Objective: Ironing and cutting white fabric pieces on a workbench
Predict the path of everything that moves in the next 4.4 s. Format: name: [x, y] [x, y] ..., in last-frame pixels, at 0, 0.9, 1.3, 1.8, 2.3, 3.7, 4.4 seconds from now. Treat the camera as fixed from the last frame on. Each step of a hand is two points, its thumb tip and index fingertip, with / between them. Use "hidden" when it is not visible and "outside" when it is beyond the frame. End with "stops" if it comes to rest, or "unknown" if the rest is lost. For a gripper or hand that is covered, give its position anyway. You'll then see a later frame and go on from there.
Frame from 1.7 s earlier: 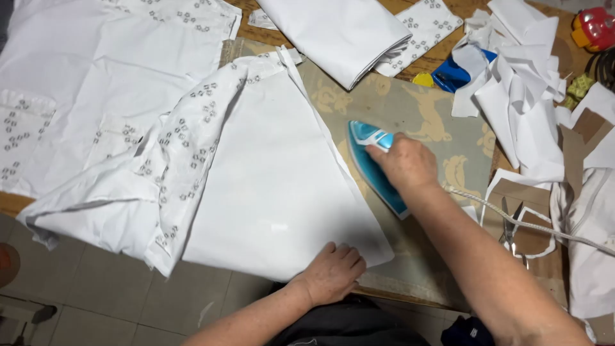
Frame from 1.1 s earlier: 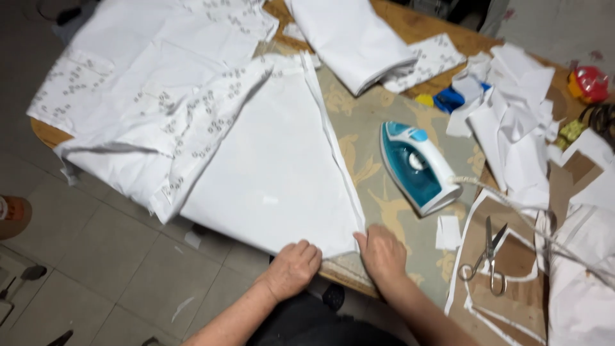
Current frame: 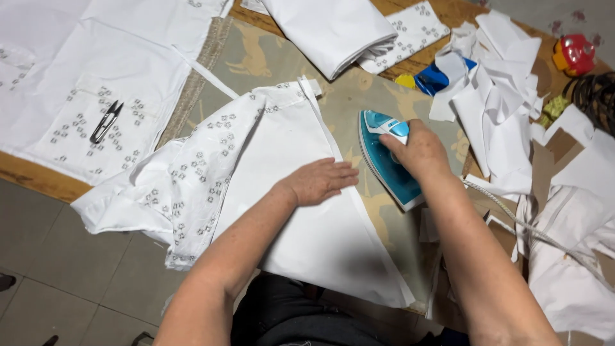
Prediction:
teal and white steam iron: [392, 159] [352, 181] [339, 146] [339, 133] [326, 92] [423, 134] [464, 200]
white garment with floral yoke and open sides: [264, 192] [261, 178] [264, 180] [266, 178] [268, 177] [269, 204] [267, 299]
left hand: [344, 192]/[359, 180] [327, 130]/[338, 108] [306, 96]/[298, 89] [308, 84]/[301, 87] [288, 83]/[279, 85] [255, 133]/[244, 138] [171, 327]/[175, 329]
right hand: [382, 137]/[408, 131] [339, 178]/[366, 175] [325, 137]/[349, 144] [324, 120]/[349, 131] [308, 73]/[339, 87] [428, 132]/[444, 129] [426, 291]/[446, 279]

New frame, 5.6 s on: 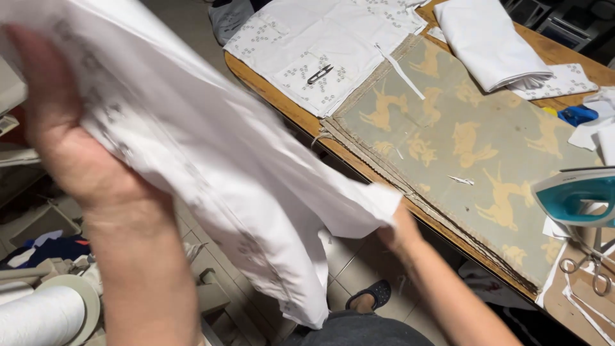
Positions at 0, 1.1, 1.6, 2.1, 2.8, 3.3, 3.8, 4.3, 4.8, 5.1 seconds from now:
white garment with floral yoke and open sides: [221, 163] [429, 64] [445, 62] [439, 62] [428, 70] [443, 80] [461, 92] [443, 101] [442, 97] [434, 98]
right hand: [374, 199]/[376, 189] outside [522, 193]/[519, 194] [530, 164]/[529, 166] [512, 201]/[511, 188] [515, 215]/[511, 217] [522, 227]/[519, 223] [530, 220]/[536, 202] [543, 205]/[529, 206] [542, 211]/[530, 207]

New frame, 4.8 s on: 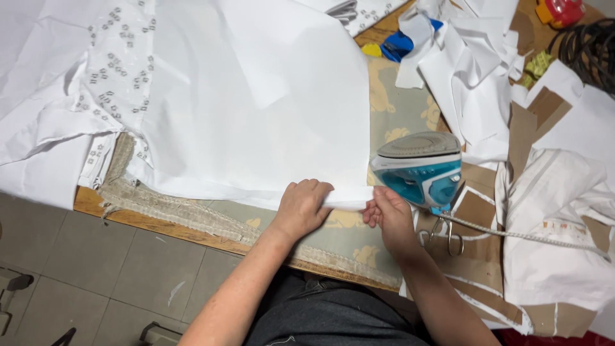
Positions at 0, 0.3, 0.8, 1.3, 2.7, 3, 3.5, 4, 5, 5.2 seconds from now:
teal and white steam iron: [421, 171] [421, 171] [421, 171] [417, 169] [264, 221] [255, 221] [364, 157] [339, 173] stops
white garment with floral yoke and open sides: [211, 111] [210, 109] [208, 108] [214, 124] [198, 119] [194, 118] [196, 120] [192, 121] [202, 111] [203, 110]
left hand: [331, 207]/[330, 189] [319, 183]/[321, 188] [337, 209]/[336, 208] [335, 238]/[345, 216] [247, 211]/[241, 216] [245, 209]/[243, 213] [249, 212]/[248, 213] [229, 202]/[228, 201] [268, 203]/[287, 190] [262, 207]/[273, 195]
right hand: [377, 190]/[367, 192] [379, 195]/[371, 189] [386, 196]/[375, 192] [402, 197]/[420, 186] [278, 222]/[306, 201] [279, 221]/[307, 200] [373, 119]/[412, 118] [350, 215]/[344, 206] [458, 145]/[467, 107] [406, 141]/[437, 144]

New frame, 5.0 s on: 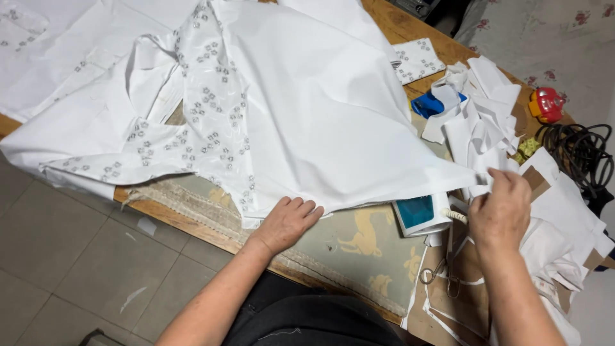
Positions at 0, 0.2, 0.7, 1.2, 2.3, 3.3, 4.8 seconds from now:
teal and white steam iron: [421, 210] [421, 210] [453, 220] [507, 282] [372, 191] [318, 211] [217, 218]
white garment with floral yoke and open sides: [264, 120] [268, 119] [272, 121] [276, 113] [266, 124] [262, 124] [244, 115]
left hand: [298, 217]/[321, 208] [296, 220]/[310, 210] [369, 209]/[369, 198] [373, 229]/[378, 209] [249, 214]/[250, 203] [247, 225]/[246, 225] [198, 235]/[198, 220]
right hand: [483, 198]/[496, 169] [444, 187]/[465, 194] [451, 226]/[474, 196] [516, 308]/[527, 286] [372, 206]/[397, 188] [332, 222]/[353, 199] [254, 236]/[275, 209]

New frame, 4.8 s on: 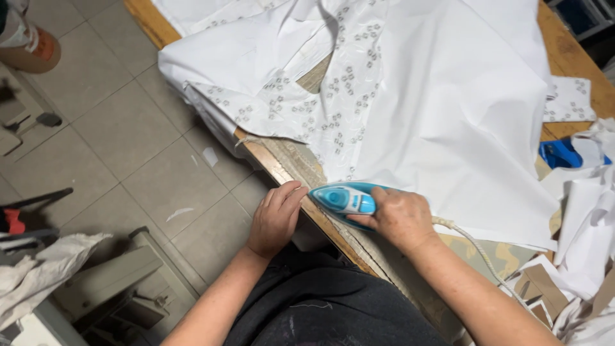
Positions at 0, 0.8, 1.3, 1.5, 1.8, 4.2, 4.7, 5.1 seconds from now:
teal and white steam iron: [357, 204] [481, 219] [462, 220] [439, 218] [419, 254] outside stops
white garment with floral yoke and open sides: [389, 106] [383, 111] [388, 108] [384, 110] [390, 106] [169, 323] outside [331, 344]
left hand: [300, 200]/[308, 188] [338, 206]/[337, 201] [333, 205]/[332, 187] [331, 198]/[319, 168] [278, 121]/[263, 113] unknown
right hand: [351, 222]/[378, 204] [449, 236]/[480, 229] [435, 240]/[464, 229] [414, 239]/[444, 230] [408, 266]/[434, 256] [187, 286]/[190, 287] outside outside

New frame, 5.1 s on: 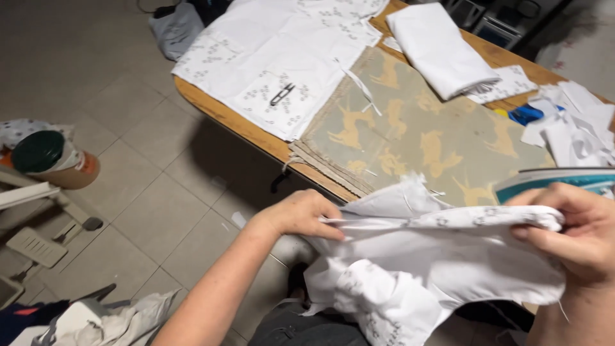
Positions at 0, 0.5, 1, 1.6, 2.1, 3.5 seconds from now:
white garment with floral yoke and open sides: [423, 264] [395, 287] [388, 285] [396, 283] [394, 285] [442, 309]
left hand: [340, 239]/[323, 229] [423, 244]/[420, 249] [416, 237]/[410, 245] [408, 291]/[427, 240] [414, 250]/[403, 253] [413, 275]/[421, 272]
right hand: [515, 235]/[534, 233] [429, 293]/[430, 224] [448, 268]/[438, 241] [447, 270]/[449, 244] [446, 275]/[448, 233] [477, 293]/[487, 287]

